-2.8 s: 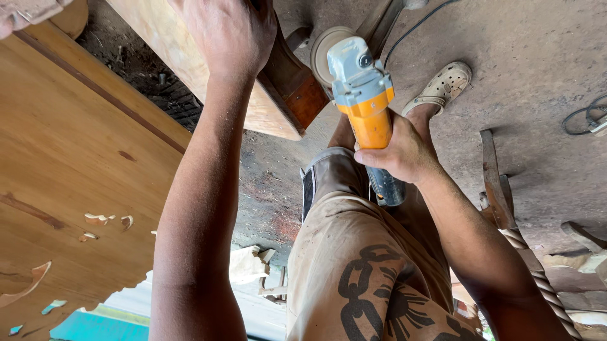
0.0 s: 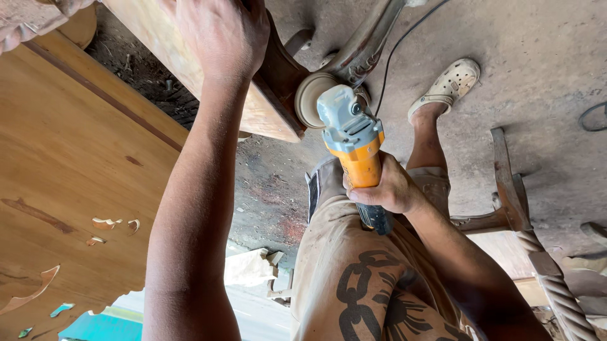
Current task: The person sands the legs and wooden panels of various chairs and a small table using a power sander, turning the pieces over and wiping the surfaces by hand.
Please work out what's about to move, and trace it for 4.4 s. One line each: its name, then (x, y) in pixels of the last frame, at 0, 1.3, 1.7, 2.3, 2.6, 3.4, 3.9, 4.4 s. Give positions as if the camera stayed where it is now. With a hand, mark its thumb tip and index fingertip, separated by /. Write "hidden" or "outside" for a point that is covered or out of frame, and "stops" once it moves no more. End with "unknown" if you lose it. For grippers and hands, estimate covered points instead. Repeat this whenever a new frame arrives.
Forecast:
orange and grey power sander: (356, 152) (358, 152) (365, 139) (434, 127) (503, 153) outside outside outside
carved wooden chair with sanded seat: hidden hidden hidden hidden (195, 33) (215, 35) stops
right hand: (353, 195)/(347, 177) (356, 195)/(351, 179) (358, 181)/(356, 160) (412, 171)/(413, 146) (471, 185)/(468, 167) outside outside outside

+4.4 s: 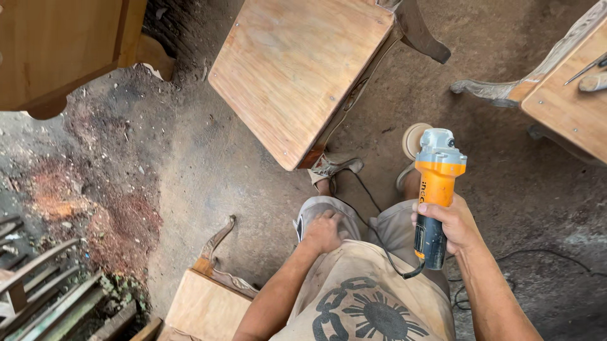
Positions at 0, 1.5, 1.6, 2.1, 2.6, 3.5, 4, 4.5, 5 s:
orange and grey power sander: (436, 185) (456, 73) (455, 76) (432, 83) (429, 78) (433, 72) (428, 72) (435, 64) (433, 61)
carved wooden chair with sanded seat: (299, 71) (299, 71) (299, 71) (306, 66) (300, 63) (299, 61) stops
left hand: (346, 235)/(341, 217) (407, 121)/(418, 102) (383, 105)/(383, 84) (354, 84)/(337, 53) (345, 66)/(329, 54) (346, 64)/(328, 54) stops
right hand: (423, 207)/(421, 198) (439, 98)/(436, 79) (437, 102)/(434, 84) (421, 106)/(419, 87) (416, 104)/(413, 87) (418, 98)/(416, 81) (415, 99)/(413, 82) (421, 93)/(418, 75) (418, 90)/(417, 72)

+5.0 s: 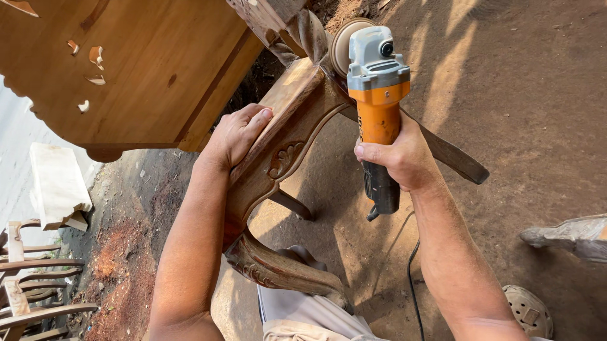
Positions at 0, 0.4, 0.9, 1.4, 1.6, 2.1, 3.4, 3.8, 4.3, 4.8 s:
orange and grey power sander: (377, 110) (374, 109) (381, 110) (378, 119) (387, 117) (388, 126) (389, 136) (386, 122) (382, 123) (393, 122)
right hand: (358, 149)/(361, 128) (355, 150)/(359, 126) (362, 150)/(365, 127) (363, 158)/(365, 134) (367, 157)/(371, 133) (367, 163)/(371, 140) (373, 173)/(377, 147) (368, 162)/(372, 139) (365, 162)/(367, 140) (371, 162)/(374, 141)

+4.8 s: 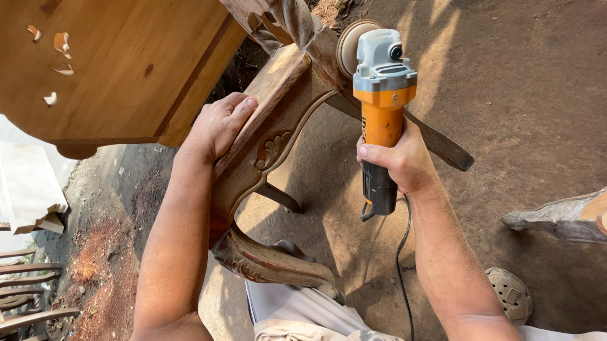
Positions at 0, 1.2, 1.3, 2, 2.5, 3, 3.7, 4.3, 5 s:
orange and grey power sander: (382, 112) (363, 111) (369, 113) (378, 113) (381, 119) (388, 124) (382, 106) (417, 126) (451, 198)
carved wooden chair with sanded seat: (256, 126) (255, 125) (256, 126) (255, 125) (256, 124) (255, 129) (256, 127) (248, 132) (236, 139)
left hand: (252, 100)/(250, 102) (252, 98)/(249, 99) (252, 98)/(249, 99) (252, 98)/(248, 100) (252, 99)/(249, 100) (250, 100)/(248, 101) (249, 99)/(246, 101) (392, 255)/(404, 228) (244, 196)/(207, 157)
right hand: (361, 152)/(363, 132) (348, 151)/(350, 129) (351, 150)/(352, 129) (357, 152)/(358, 131) (358, 156)/(361, 133) (368, 162)/(369, 138) (361, 147)/(363, 122) (397, 164)/(393, 150) (450, 180)/(454, 167)

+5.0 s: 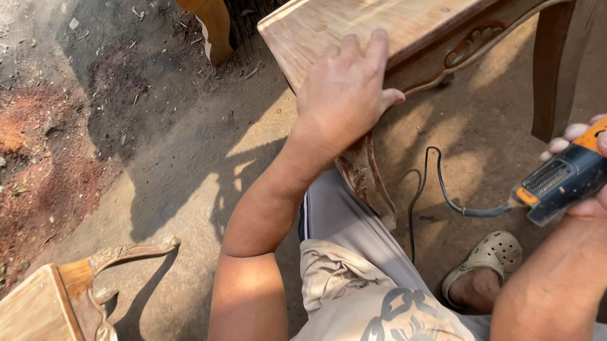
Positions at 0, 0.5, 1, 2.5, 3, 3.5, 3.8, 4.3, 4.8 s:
orange and grey power sander: (579, 166) (585, 215) outside hidden hidden hidden hidden hidden hidden
carved wooden chair with sanded seat: (398, 24) (396, 79) hidden (357, 50) (341, 66) (360, 82) (412, 71) (467, 116) (468, 126)
left hand: (397, 99)/(380, 31) (398, 72)/(379, 59) unknown
right hand: (595, 148)/(594, 137) (576, 194)/(575, 183) (596, 219)/(599, 205) unknown

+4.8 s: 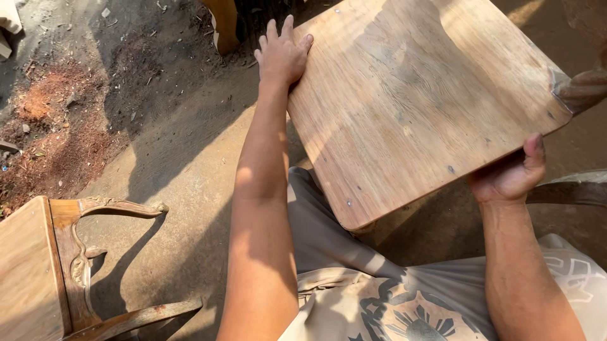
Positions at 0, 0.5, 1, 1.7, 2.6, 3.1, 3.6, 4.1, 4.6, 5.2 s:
carved wooden chair with sanded seat: (422, 99) (427, 117) (405, 103) (423, 137) (395, 119) (402, 126) (390, 106) (389, 108) (373, 115) (370, 122)
left hand: (309, 38)/(292, 21) (302, 78)/(279, 69) (277, 86)/(257, 93) (284, 124)/(263, 131) (269, 145)/(267, 164) (277, 148)/(272, 165) (277, 136)/(274, 151) (282, 117)/(273, 107) (286, 151)/(267, 130) (279, 168)/(284, 165)
right hand: (534, 136)/(510, 97) (545, 154)/(520, 116) (535, 122)/(492, 97) (522, 146)/(489, 128) (487, 101)/(458, 93) (495, 119)/(470, 112) (492, 99)/(469, 97) (506, 117)/(481, 113) (493, 120)/(467, 116) (482, 113)/(456, 109)

